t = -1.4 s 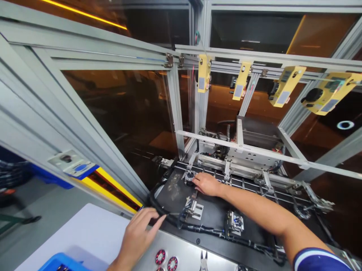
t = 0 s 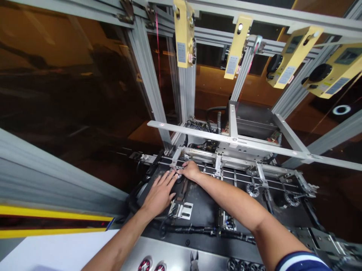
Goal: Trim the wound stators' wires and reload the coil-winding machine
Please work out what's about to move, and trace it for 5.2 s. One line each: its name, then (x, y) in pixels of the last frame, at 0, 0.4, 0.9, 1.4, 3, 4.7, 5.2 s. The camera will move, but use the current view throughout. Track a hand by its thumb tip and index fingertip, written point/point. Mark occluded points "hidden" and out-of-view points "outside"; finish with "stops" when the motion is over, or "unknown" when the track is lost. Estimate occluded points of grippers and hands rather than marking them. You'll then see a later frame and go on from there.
left hand: (171, 191)/(178, 176) (172, 189)/(177, 175) (205, 205)/(208, 189) (213, 198)/(217, 183) (257, 215)/(257, 198) (287, 221)/(298, 206) (285, 220)/(298, 205)
right hand: (175, 169)/(178, 166) (227, 190)/(226, 187) (216, 188)/(216, 182) (215, 170)/(218, 168) unknown

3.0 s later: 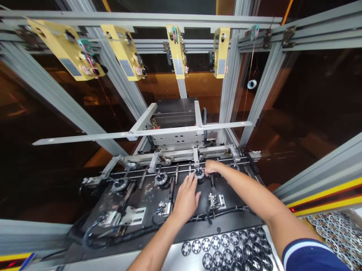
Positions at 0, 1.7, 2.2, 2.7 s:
left hand: (196, 192)/(197, 177) (228, 188)/(237, 171) stops

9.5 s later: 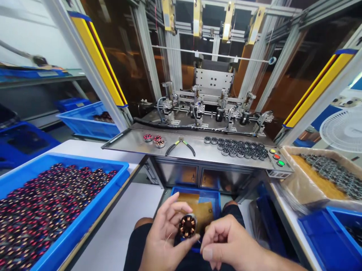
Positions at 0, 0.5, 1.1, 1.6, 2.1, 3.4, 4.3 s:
copper-wound stator: (188, 226) (197, 220) (199, 217) (205, 214) (203, 217) (207, 227) (202, 224)
left hand: (197, 230)/(176, 195) (196, 226)/(182, 201) (197, 225)/(186, 191) (208, 226)/(205, 200) (210, 224)/(206, 204) (205, 233)/(209, 219) (205, 229)/(205, 212)
right hand: (200, 259)/(203, 258) (204, 222)/(210, 232) (211, 237)/(215, 248) (208, 232)/(215, 248) (209, 235)/(212, 247) (218, 218)/(219, 224) (232, 232)/(221, 216)

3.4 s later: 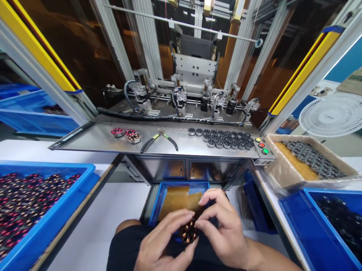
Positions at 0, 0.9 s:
left hand: (188, 234)/(191, 220) (187, 232)/(185, 215)
right hand: (201, 220)/(201, 227) (215, 236)/(204, 217)

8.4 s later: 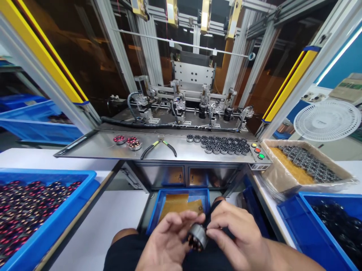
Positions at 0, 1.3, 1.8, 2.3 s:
copper-wound stator: (197, 237) (192, 244) (194, 228) (186, 216)
left hand: (174, 267)/(181, 221) (185, 214)/(208, 247) (192, 255)/(194, 209) (187, 232)/(180, 215)
right hand: (213, 233)/(208, 239) (208, 235)/(208, 242) (209, 221)/(209, 232) (194, 229)/(195, 244)

